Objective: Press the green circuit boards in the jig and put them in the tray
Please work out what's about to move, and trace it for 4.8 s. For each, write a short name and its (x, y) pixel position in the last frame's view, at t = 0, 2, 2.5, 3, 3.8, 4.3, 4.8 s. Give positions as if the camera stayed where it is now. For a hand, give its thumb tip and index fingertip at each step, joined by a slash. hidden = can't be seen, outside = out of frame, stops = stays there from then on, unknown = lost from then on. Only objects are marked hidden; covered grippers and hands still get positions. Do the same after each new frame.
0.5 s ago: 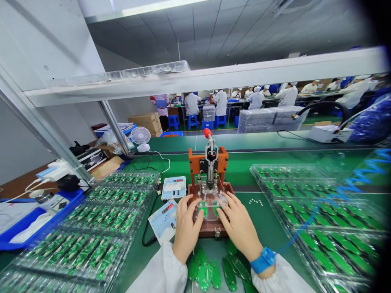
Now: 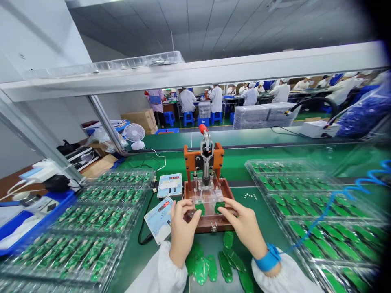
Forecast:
green circuit board: hidden hidden hidden hidden (190, 258) (188, 253) (200, 209)
green circuit board: hidden hidden hidden hidden (239, 263) (240, 261) (216, 208)

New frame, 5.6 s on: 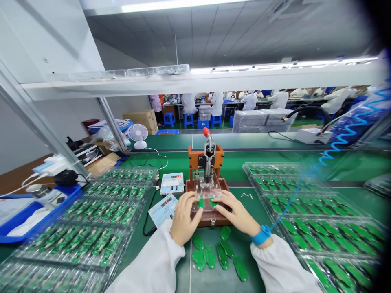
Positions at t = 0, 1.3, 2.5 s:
red-handled jig lever: (206, 132) (210, 169) (212, 170)
left hand: (198, 207)/(198, 203) (224, 243)/(224, 237) (177, 216)/(175, 187)
right hand: (219, 204)/(215, 200) (214, 186)/(206, 180) (214, 186)/(209, 178)

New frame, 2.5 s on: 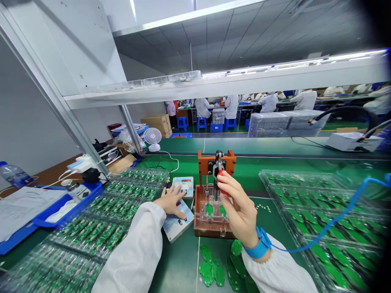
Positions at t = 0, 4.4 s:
red-handled jig lever: (221, 177) (221, 185)

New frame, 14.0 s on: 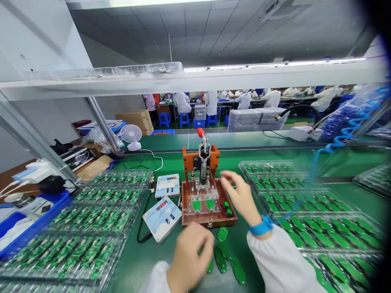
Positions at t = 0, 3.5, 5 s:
right hand: (223, 178)/(219, 173) (300, 178)/(304, 175) (299, 177)/(302, 173)

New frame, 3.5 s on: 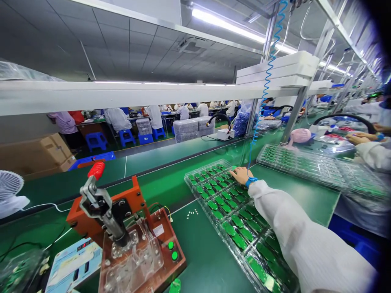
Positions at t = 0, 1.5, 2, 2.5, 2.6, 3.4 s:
right hand: (231, 174)/(232, 170) (230, 173)/(231, 169) (232, 171)/(233, 165) (237, 208)/(224, 199) (238, 272)/(219, 251) outside

